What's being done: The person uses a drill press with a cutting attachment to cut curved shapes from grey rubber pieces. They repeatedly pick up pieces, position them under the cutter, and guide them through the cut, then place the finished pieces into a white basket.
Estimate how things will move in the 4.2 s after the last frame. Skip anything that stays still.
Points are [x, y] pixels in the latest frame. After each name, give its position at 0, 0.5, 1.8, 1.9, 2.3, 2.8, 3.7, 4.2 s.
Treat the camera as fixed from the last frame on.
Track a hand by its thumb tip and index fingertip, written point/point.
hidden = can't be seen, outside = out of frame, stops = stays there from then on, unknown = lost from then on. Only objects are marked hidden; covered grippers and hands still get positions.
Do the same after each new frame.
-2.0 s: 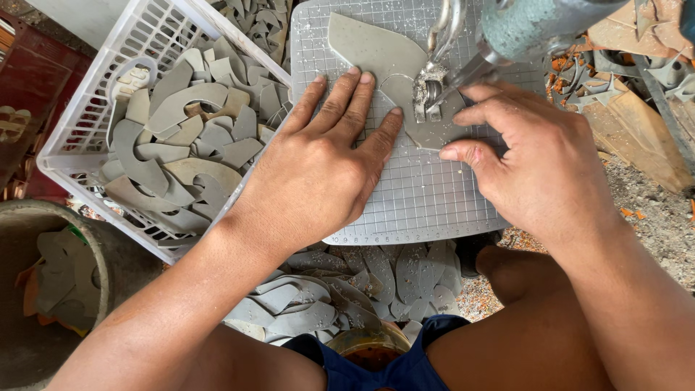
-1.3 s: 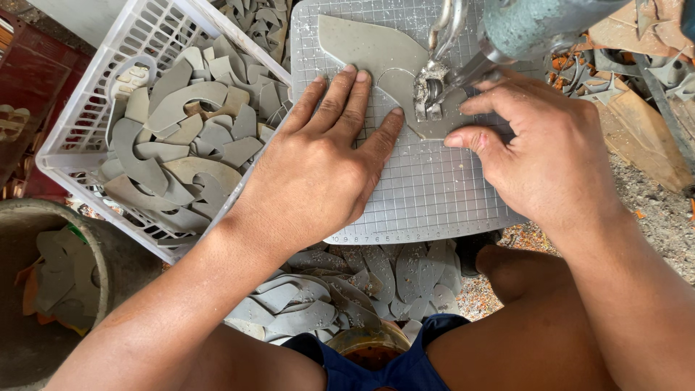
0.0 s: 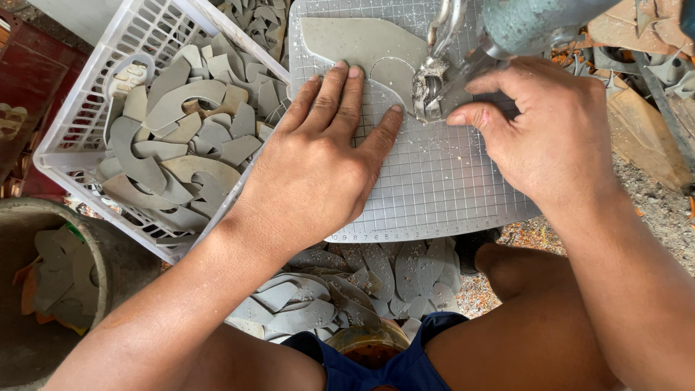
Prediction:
grey curved rubber piece: [382, 39] [375, 32] [322, 37] [250, 55] [168, 153] stops
grey curved rubber piece: hidden hidden hidden hidden hidden hidden [402, 288] [377, 212]
left hand: [365, 152]/[394, 107] [358, 146]/[387, 100] [292, 70]/[258, 39] [241, 83]/[203, 43] [300, 257]/[298, 250] [341, 226]/[336, 203] [349, 333]/[320, 333] [395, 279]/[424, 266]
right hand: [452, 111]/[473, 91] [445, 101]/[466, 79] [458, 84]/[455, 81] [464, 96]/[463, 88] [485, 135]/[493, 118] [505, 140]/[519, 128] [475, 219]/[480, 184] [407, 257]/[421, 199]

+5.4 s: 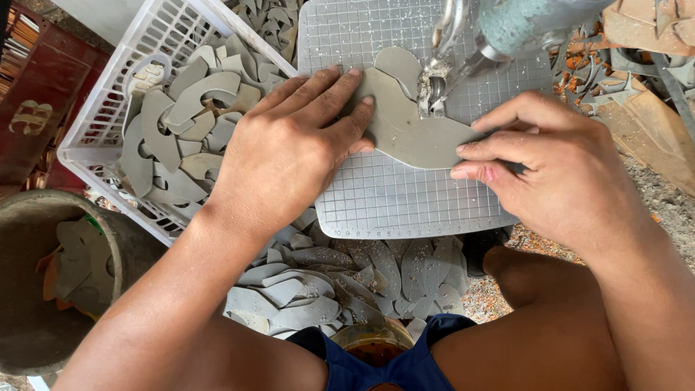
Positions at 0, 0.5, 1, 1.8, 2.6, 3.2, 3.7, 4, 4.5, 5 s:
grey curved rubber piece: [413, 136] [412, 132] [421, 131] [431, 128] [443, 121] [424, 132] [428, 126] [427, 122] [427, 109] [426, 96]
left hand: [369, 148]/[365, 101] [373, 151]/[367, 102] [382, 158]/[372, 109] [403, 167]/[387, 120] [424, 163]/[406, 122] [375, 193]/[376, 151] [395, 201]/[392, 147] [406, 203]/[397, 147] [428, 195]/[406, 141] [442, 189]/[414, 136]
right hand: [459, 171]/[462, 153] [464, 159]/[470, 138] [478, 139]/[495, 114] [493, 102]/[518, 78] [497, 73]/[503, 69] [444, 178]/[462, 136] [452, 157]/[466, 122] [452, 147]/[465, 114] [453, 133]/[461, 98] [458, 122]/[459, 90]

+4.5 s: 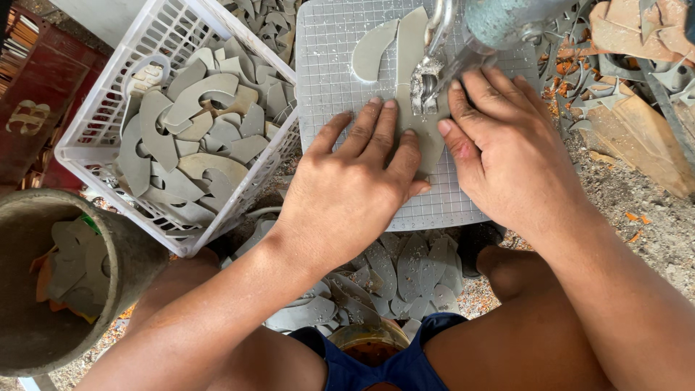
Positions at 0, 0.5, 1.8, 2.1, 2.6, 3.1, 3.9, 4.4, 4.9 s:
grey curved rubber piece: [419, 104] [418, 92] [416, 74] [412, 71] [409, 66] [403, 62] [396, 56] [393, 52] [389, 47]
left hand: [421, 188]/[400, 135] [434, 182]/[407, 131] [389, 147]/[386, 98] [384, 148]/[384, 99] [386, 145]/[383, 98] [386, 144]/[383, 100] [376, 148]/[388, 101] stops
right hand: [444, 128]/[453, 95] [450, 118]/[450, 87] [414, 173]/[445, 143] [425, 165]/[449, 141] [431, 158]/[452, 134] [437, 151]/[454, 124] [443, 136]/[461, 110] [446, 128]/[464, 103] [446, 119]/[468, 101]

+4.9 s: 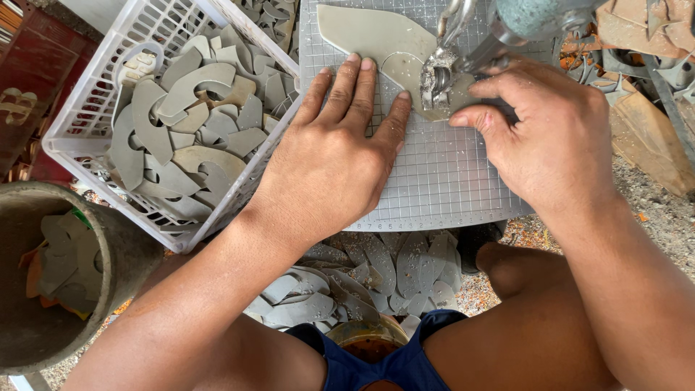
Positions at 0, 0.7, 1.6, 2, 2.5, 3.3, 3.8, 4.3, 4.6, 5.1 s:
grey curved rubber piece: [397, 36] [394, 31] [392, 26] [396, 23] [413, 13] outside [290, 53] [201, 106] [153, 134] [153, 134]
small grey-beige rounded rubber offcut: hidden hidden hidden hidden [413, 51] [395, 68] [395, 68] hidden hidden hidden
left hand: [380, 142]/[399, 93] [375, 142]/[401, 93] [380, 146]/[405, 92] [376, 138]/[409, 85] [381, 123]/[413, 74] [360, 31]/outside [311, 77]/[294, 15] unknown
right hand: [455, 114]/[479, 96] [455, 102]/[476, 84] [461, 96]/[477, 79] [457, 103]/[487, 87] [460, 96]/[482, 78] [477, 44]/[477, 20] [482, 36]/[489, 41] [499, 52]/[501, 52] [494, 57]/[494, 57] [494, 60]/[483, 56]

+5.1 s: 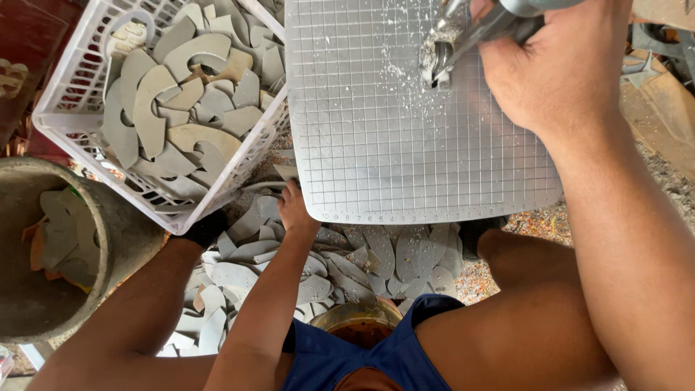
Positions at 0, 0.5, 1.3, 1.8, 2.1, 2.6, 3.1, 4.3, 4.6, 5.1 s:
grey curved rubber piece: hidden hidden [452, 288] [493, 204] [469, 144] [413, 111] [414, 107] [429, 103] [436, 102] [445, 96]
left hand: [323, 186]/[305, 169] [320, 193]/[313, 176] [330, 298]/[318, 282] [436, 237]/[426, 175] [406, 194]/[422, 150] [363, 124]/[364, 84] [356, 116]/[367, 77] [387, 140]/[373, 98] [396, 142]/[378, 108] [412, 146]/[394, 111]
right hand: [504, 32]/[491, 27] [512, 33]/[486, 22] [575, 69]/[564, 64] [490, 223]/[560, 133] [494, 149]/[556, 76] [477, 163]/[485, 110] [476, 154]/[491, 106] [514, 85]/[530, 57] [513, 71]/[533, 49] [530, 49]/[544, 39]

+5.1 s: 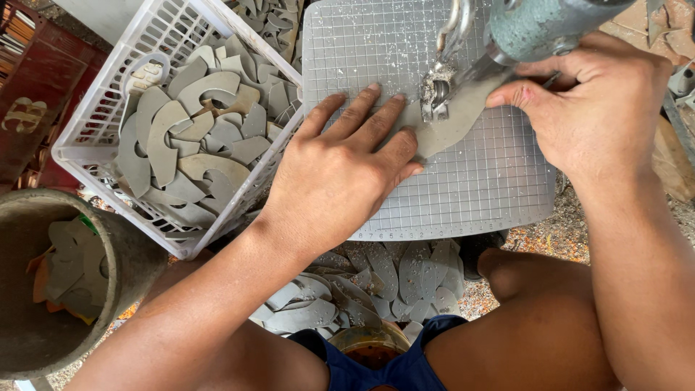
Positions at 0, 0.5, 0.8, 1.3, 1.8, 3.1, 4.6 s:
grey curved rubber piece: [442, 125] [433, 130] [424, 132] [430, 126] [428, 118] [426, 92] [420, 79]
left hand: [416, 169]/[399, 139] [409, 186]/[400, 134] [367, 186]/[380, 160] [400, 201]/[399, 162] [414, 198]/[410, 157] [451, 199]/[430, 133] [415, 206]/[414, 132]
right hand: [512, 85]/[524, 77] [491, 97]/[510, 81] [450, 177]/[468, 140] [450, 154]/[469, 119] [453, 140]/[467, 109] [452, 140]/[463, 114] [438, 169]/[465, 139]

